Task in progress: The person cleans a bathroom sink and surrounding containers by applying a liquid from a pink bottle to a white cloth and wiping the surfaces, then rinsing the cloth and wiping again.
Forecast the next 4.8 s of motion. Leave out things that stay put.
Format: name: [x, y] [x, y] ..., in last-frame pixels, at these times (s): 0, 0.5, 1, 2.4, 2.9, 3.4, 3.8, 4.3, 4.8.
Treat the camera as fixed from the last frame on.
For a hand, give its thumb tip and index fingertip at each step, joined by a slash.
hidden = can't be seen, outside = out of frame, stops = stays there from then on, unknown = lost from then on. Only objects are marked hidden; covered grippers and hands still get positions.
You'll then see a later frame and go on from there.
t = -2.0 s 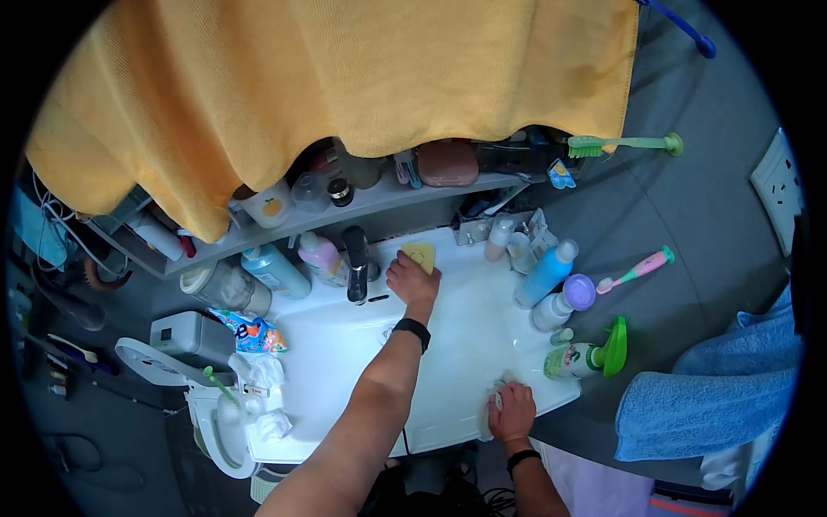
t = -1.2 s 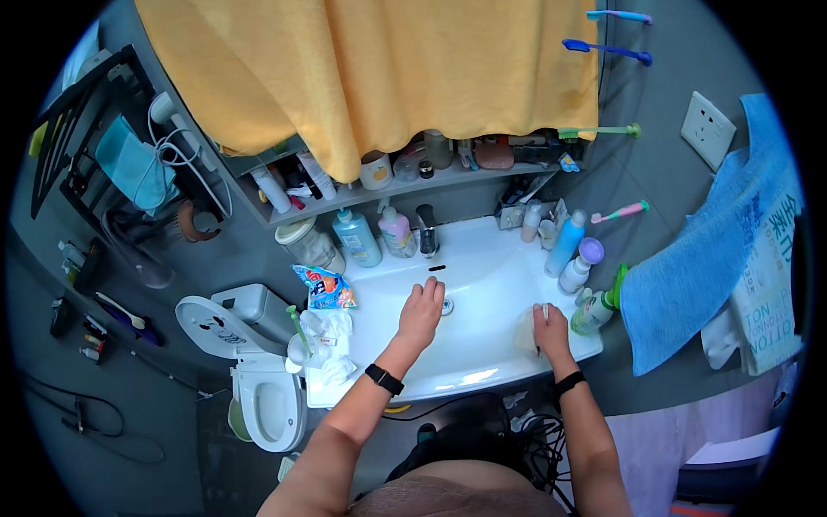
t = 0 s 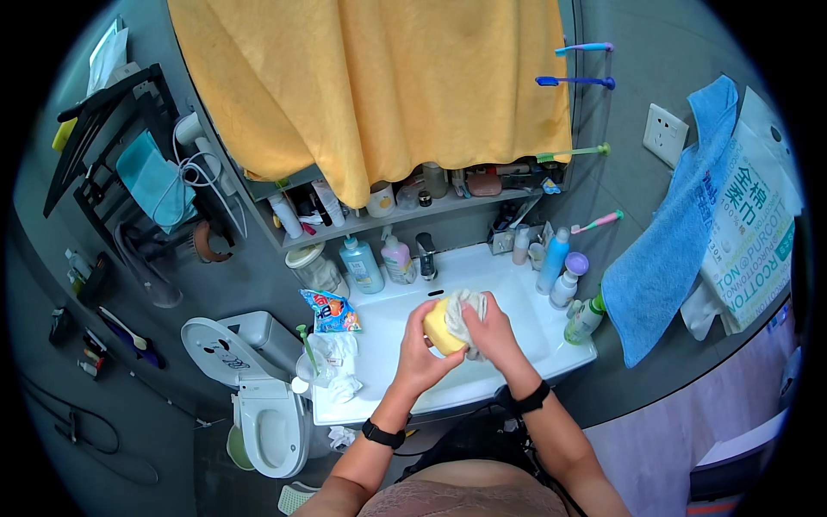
yellow square soap box: [445, 327] [455, 313] [456, 330] [472, 316] [465, 316] [461, 305] [465, 342] [471, 348] [454, 321]
white cleaning cloth: [467, 314] [502, 295] [490, 314] [506, 330] [501, 317] [491, 320] [492, 317] [503, 346] [487, 335]
left hand: [472, 364]/[442, 317] [475, 360]/[434, 305] [479, 376]/[447, 319] [489, 364]/[452, 297] [466, 341]/[463, 305] [440, 311]/[468, 302] [458, 329]/[474, 324] [483, 345]/[472, 306] [460, 330]/[471, 330]
right hand: [467, 318]/[475, 313] [501, 301]/[511, 290] [483, 315]/[496, 300] [507, 312]/[515, 302] [513, 300]/[509, 293] [486, 337]/[516, 318] [486, 303]/[494, 294] [493, 323]/[493, 320] [490, 328]/[505, 320]

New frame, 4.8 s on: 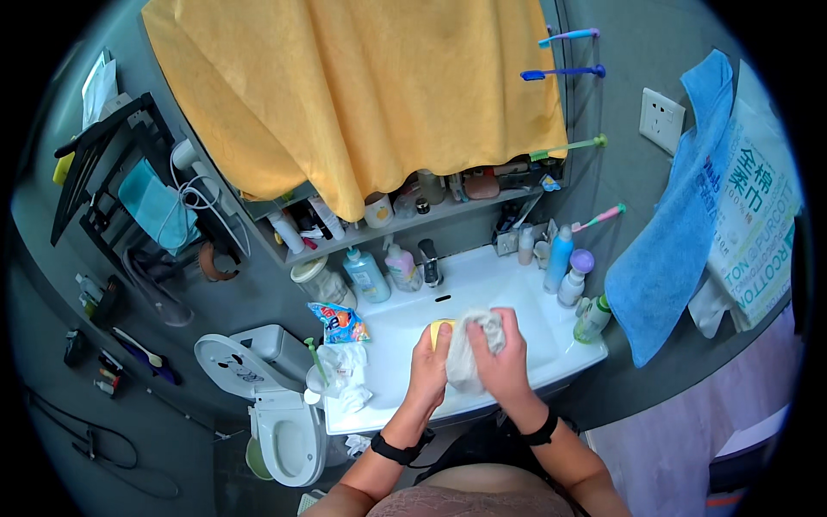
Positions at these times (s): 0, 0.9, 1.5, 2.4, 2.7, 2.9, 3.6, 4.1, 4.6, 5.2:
yellow square soap box: [441, 332] [431, 346] [452, 362] [451, 354] [424, 376] [354, 367] [392, 309] [430, 283] [422, 293] [423, 286]
white cleaning cloth: [469, 346] [447, 351] [482, 340] [476, 368] [459, 355] [435, 353] [476, 243] [452, 254] [472, 251] [479, 248]
left hand: [446, 341]/[459, 340] [418, 339]/[450, 340] [428, 354]/[464, 354] [469, 393]/[439, 324] [442, 413]/[413, 349] [379, 399]/[344, 346] [407, 327]/[383, 300] [445, 297]/[423, 277] [435, 308]/[414, 286] [437, 299]/[417, 279]
right hand: [471, 340]/[487, 330] [435, 398]/[446, 356] [474, 337]/[484, 326] [468, 390]/[469, 362] [454, 355]/[457, 342] [432, 345]/[435, 342] [472, 258]/[476, 247] [467, 264]/[463, 258] [475, 260]/[473, 253] [482, 259]/[484, 252]

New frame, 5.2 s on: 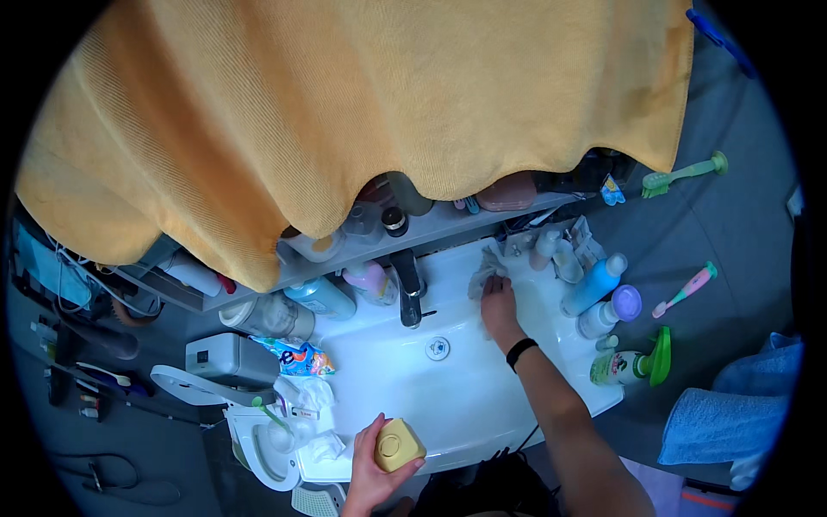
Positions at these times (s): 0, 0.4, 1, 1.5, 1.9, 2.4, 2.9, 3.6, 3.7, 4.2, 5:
yellow square soap box: [397, 445] [409, 435] [426, 440] [422, 431] [434, 424] [442, 420] [441, 423] [435, 418] [432, 421] [420, 434] [428, 439]
white cleaning cloth: [486, 278] [492, 282] [479, 340] [486, 320] [490, 318] [490, 314] [499, 328] [503, 284] [511, 282] [509, 284] [498, 275]
left hand: [424, 474]/[383, 427] [435, 466]/[394, 419] [449, 469]/[414, 425] [446, 460]/[411, 418] [457, 453]/[424, 412] [466, 448]/[433, 408] [466, 450]/[431, 411] [460, 446]/[424, 408] [459, 448]/[420, 410] [447, 460]/[408, 422] [455, 463]/[415, 428]
right hand: [490, 300]/[495, 286] [498, 293]/[500, 282] [480, 332]/[478, 324] [503, 294]/[498, 296] [503, 296]/[497, 299] [503, 293]/[497, 298] [507, 302]/[503, 305] [500, 296]/[500, 283] [496, 297]/[497, 283] [493, 300]/[495, 286] [489, 291]/[490, 275]

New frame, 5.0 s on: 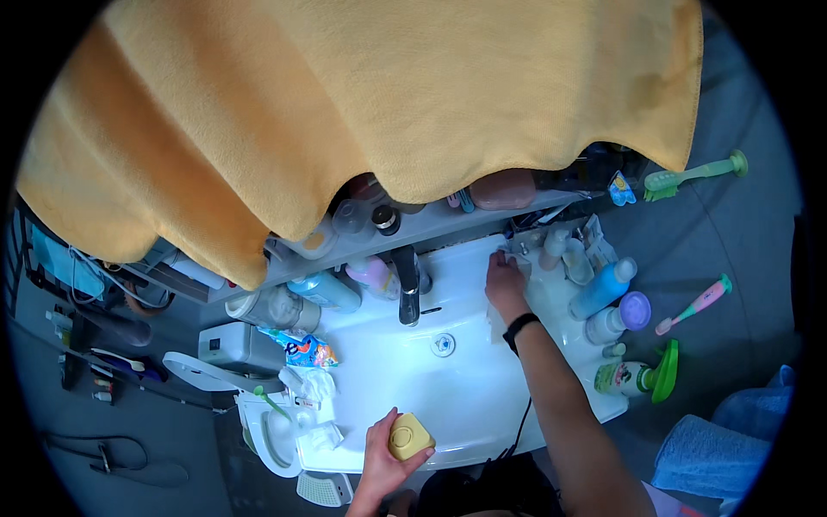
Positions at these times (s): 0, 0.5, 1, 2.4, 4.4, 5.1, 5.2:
yellow square soap box: [408, 437] [392, 448] [393, 446] [414, 434] [405, 439] [426, 458] [426, 457]
white cleaning cloth: [508, 270] [519, 260] [500, 303] [511, 277] [465, 300] [527, 284] [522, 296]
left hand: [433, 465]/[397, 424] [421, 475]/[383, 435] [420, 476]/[384, 434] [435, 463]/[404, 423] [422, 468]/[392, 426] [446, 486]/[416, 444] [447, 486]/[417, 445]
right hand: [497, 286]/[500, 270] [498, 276]/[506, 258] [498, 304]/[503, 279] [501, 306]/[507, 282] [463, 331]/[464, 311] [516, 305]/[522, 285] [494, 320]/[496, 297]

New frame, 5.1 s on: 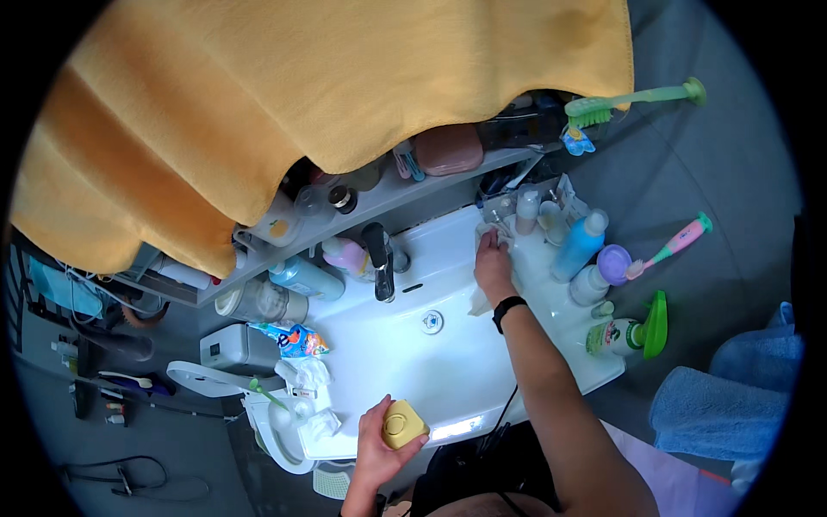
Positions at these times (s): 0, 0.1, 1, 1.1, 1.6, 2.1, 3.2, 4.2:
yellow square soap box: [402, 425] [402, 425] [397, 419] [383, 423] [366, 430] [388, 436] [388, 432] [387, 427]
white cleaning cloth: [488, 248] [485, 260] [412, 248] [412, 243] [422, 263] [435, 288] [459, 293] [458, 293]
left hand: [426, 453]/[390, 412] [428, 454]/[392, 414] [419, 447]/[385, 408] [409, 449]/[375, 412] [391, 455]/[358, 420] [411, 464]/[378, 427] [409, 460]/[376, 424] [407, 454]/[375, 418]
right hand: [481, 270]/[483, 250] [462, 287]/[460, 265] [416, 274]/[410, 253] [416, 271]/[411, 251] [418, 289]/[410, 273] [445, 304]/[442, 291] [474, 270]/[471, 275] [471, 265]/[468, 273]

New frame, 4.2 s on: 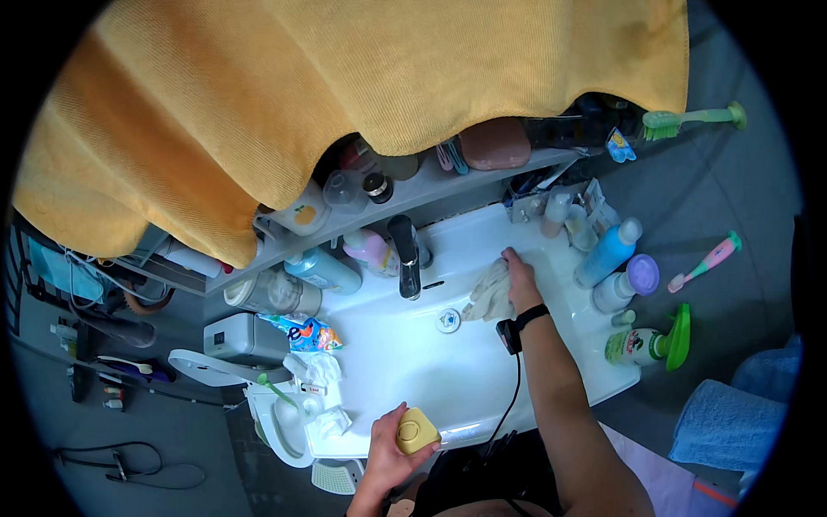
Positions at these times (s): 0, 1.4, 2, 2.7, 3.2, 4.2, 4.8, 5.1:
yellow square soap box: [416, 432] hidden [408, 435] [394, 430] [456, 349] [481, 229] stops
white cleaning cloth: [490, 291] [489, 292] [496, 272] [475, 261] [491, 324] [528, 375] [482, 416] [466, 423]
right hand: [505, 262]/[501, 271] [503, 267]/[500, 270] [509, 250]/[507, 244] [490, 274]/[480, 255] [508, 337]/[497, 324] [563, 386]/[564, 369] [523, 428]/[527, 409] [512, 436]/[518, 416]

